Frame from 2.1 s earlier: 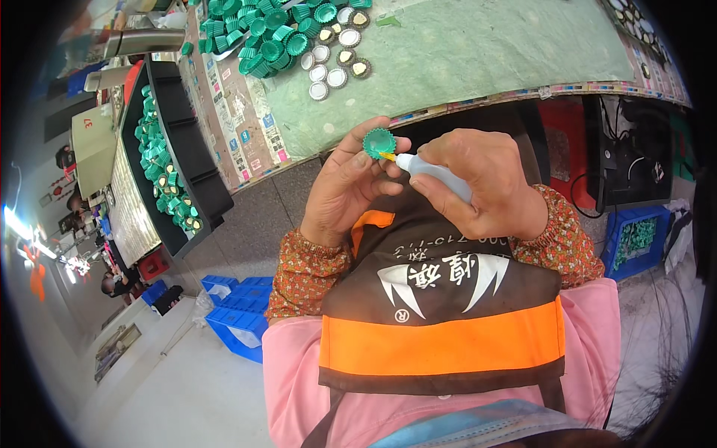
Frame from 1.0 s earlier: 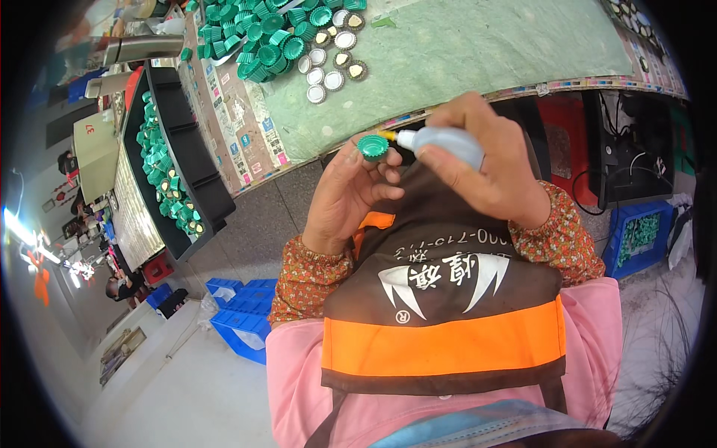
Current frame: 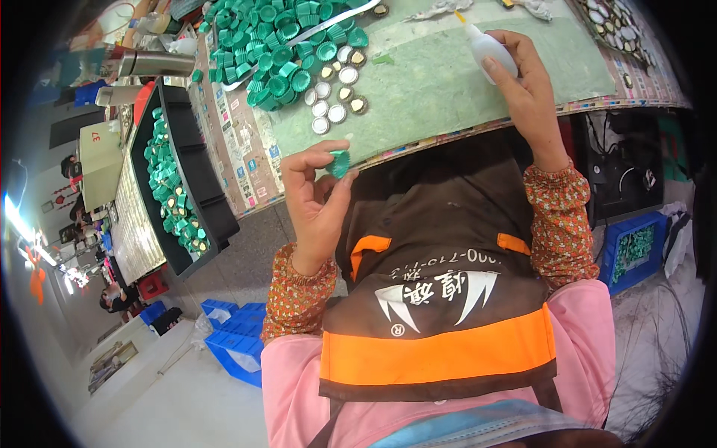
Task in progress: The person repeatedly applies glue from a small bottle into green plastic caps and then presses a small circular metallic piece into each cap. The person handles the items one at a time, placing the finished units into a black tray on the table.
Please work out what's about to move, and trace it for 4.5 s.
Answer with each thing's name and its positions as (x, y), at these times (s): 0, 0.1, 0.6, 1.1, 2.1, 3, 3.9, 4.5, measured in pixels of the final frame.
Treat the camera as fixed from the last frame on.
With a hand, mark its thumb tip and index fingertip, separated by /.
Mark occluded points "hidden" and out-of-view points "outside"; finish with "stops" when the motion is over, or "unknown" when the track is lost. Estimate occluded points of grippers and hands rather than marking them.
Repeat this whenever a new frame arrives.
small white glue bottle with yellow nozzle: (491, 54) (494, 44) (495, 23) (501, 35) stops
green fluted plastic cap: (338, 164) (331, 161) (316, 150) (329, 151) (349, 162) (355, 162) (367, 174) (371, 175)
round dark metallic piece: (356, 57) (356, 57) (356, 57) (375, 70) (416, 100) (419, 104) (375, 173) (379, 176)
left hand: (349, 176)/(325, 155) (344, 173)/(318, 150) (312, 163)/(314, 129) (322, 163)/(327, 131) (338, 171)/(347, 138) (339, 170)/(357, 141) (356, 179)/(379, 157) (361, 179)/(379, 157)
right hand: (488, 59)/(489, 38) (489, 50)/(493, 31) (493, 22)/(498, 7) (370, 58)/(360, 50) (438, 101)/(419, 85) (433, 111)/(428, 93) (395, 184)/(379, 160) (396, 189)/(379, 163)

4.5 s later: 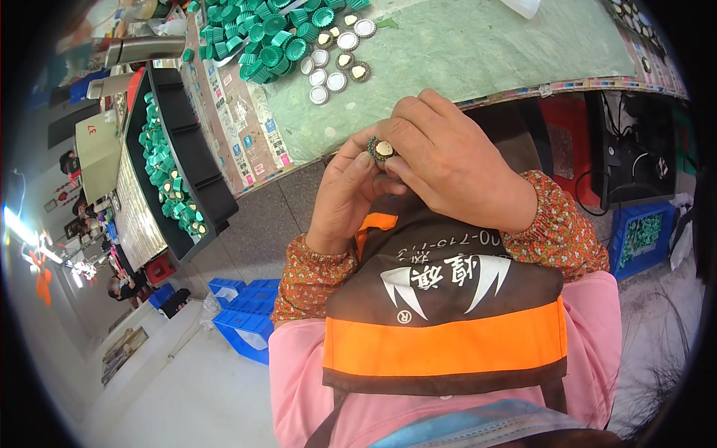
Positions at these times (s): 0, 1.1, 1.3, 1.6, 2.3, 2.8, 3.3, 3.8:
small white glue bottle with yellow nozzle: (521, 6) (521, 6) (521, 6) (521, 6) outside outside (450, 42) (398, 86)
green fluted plastic cap: hidden hidden hidden hidden hidden (281, 66) (281, 66) (315, 94)
left hand: (364, 152)/(384, 127) (382, 153)/(388, 138) (377, 152)/(385, 141) (375, 151)/(381, 141) (228, 113)/(223, 99) (277, 80)/(268, 77) (284, 85)/(277, 73) (312, 97)/(309, 87)
right hand: (403, 162)/(384, 134) (397, 157)/(401, 144) (397, 153)/(399, 144) (396, 151)/(401, 146) (508, 1)/outside (493, 4)/outside (436, 55)/(435, 33) (380, 111)/(378, 77)

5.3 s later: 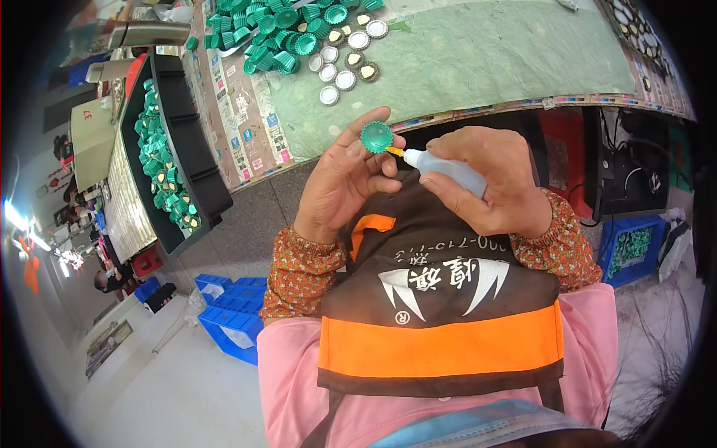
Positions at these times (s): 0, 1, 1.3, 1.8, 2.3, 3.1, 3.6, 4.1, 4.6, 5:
small white glue bottle with yellow nozzle: (450, 175) (444, 177) (444, 178) (462, 144) (510, 82) (518, 2) (525, 12) stops
green fluted plastic cap: (376, 137) (384, 144) (386, 148) (375, 145) (348, 134) (324, 121) (330, 115) (333, 130) (342, 130) (347, 128)
round dark metallic piece: (376, 29) (376, 29) (376, 29) (376, 29) (376, 29) (376, 29) (376, 29) (376, 29) (376, 29) (428, 65)
left hand: (357, 142)/(385, 113) (369, 147)/(397, 129) (370, 150)/(398, 133) (361, 148)/(375, 134) (356, 150)/(338, 120) (330, 138)/(311, 103) (323, 130)/(323, 95) (322, 144)/(327, 111) (329, 142)/(337, 106) (333, 139)/(343, 107)
right hand: (435, 179)/(437, 154) (430, 179)/(434, 159) (430, 179)/(434, 161) (444, 147)/(455, 127) (497, 78)/(498, 64) (512, 3)/outside (405, 35)/(402, 22) (448, 45)/(446, 29) (465, 69)/(459, 54) (431, 72)/(446, 56)

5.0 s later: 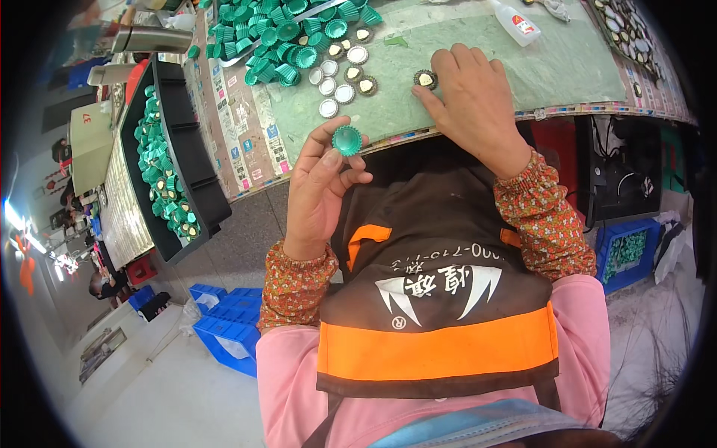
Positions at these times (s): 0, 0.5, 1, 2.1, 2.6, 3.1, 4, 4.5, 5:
small white glue bottle with yellow nozzle: (516, 24) (516, 24) (516, 24) (516, 24) (516, 24) (516, 24) (499, 11) (468, 45) (415, 98)
green fluted plastic cap: (346, 140) (361, 147) (371, 158) (380, 157) (384, 163) (373, 167) hidden hidden hidden
round dark metallic piece: (425, 80) (385, 140) (379, 158) (382, 163) (384, 170) (374, 167) hidden hidden hidden
green fluted plastic cap: (287, 74) (287, 74) (287, 74) (287, 74) (287, 74) (287, 74) (287, 74) (280, 84) (388, 127)
left hand: (333, 151)/(342, 120) (338, 151)/(369, 129) (354, 158)/(382, 142) (377, 166)/(378, 149) (378, 172)/(380, 156) (367, 165)/(373, 155) (282, 92)/(278, 66) (278, 83)/(273, 78) (379, 143)/(382, 111)
right hand: (428, 86)/(442, 71) (404, 156)/(396, 123) (401, 175)/(386, 144) (397, 169)/(405, 157) (387, 175)/(402, 168) (396, 141)/(395, 161) (502, 25)/outside (448, 55)/(447, 36) (395, 118)/(401, 99)

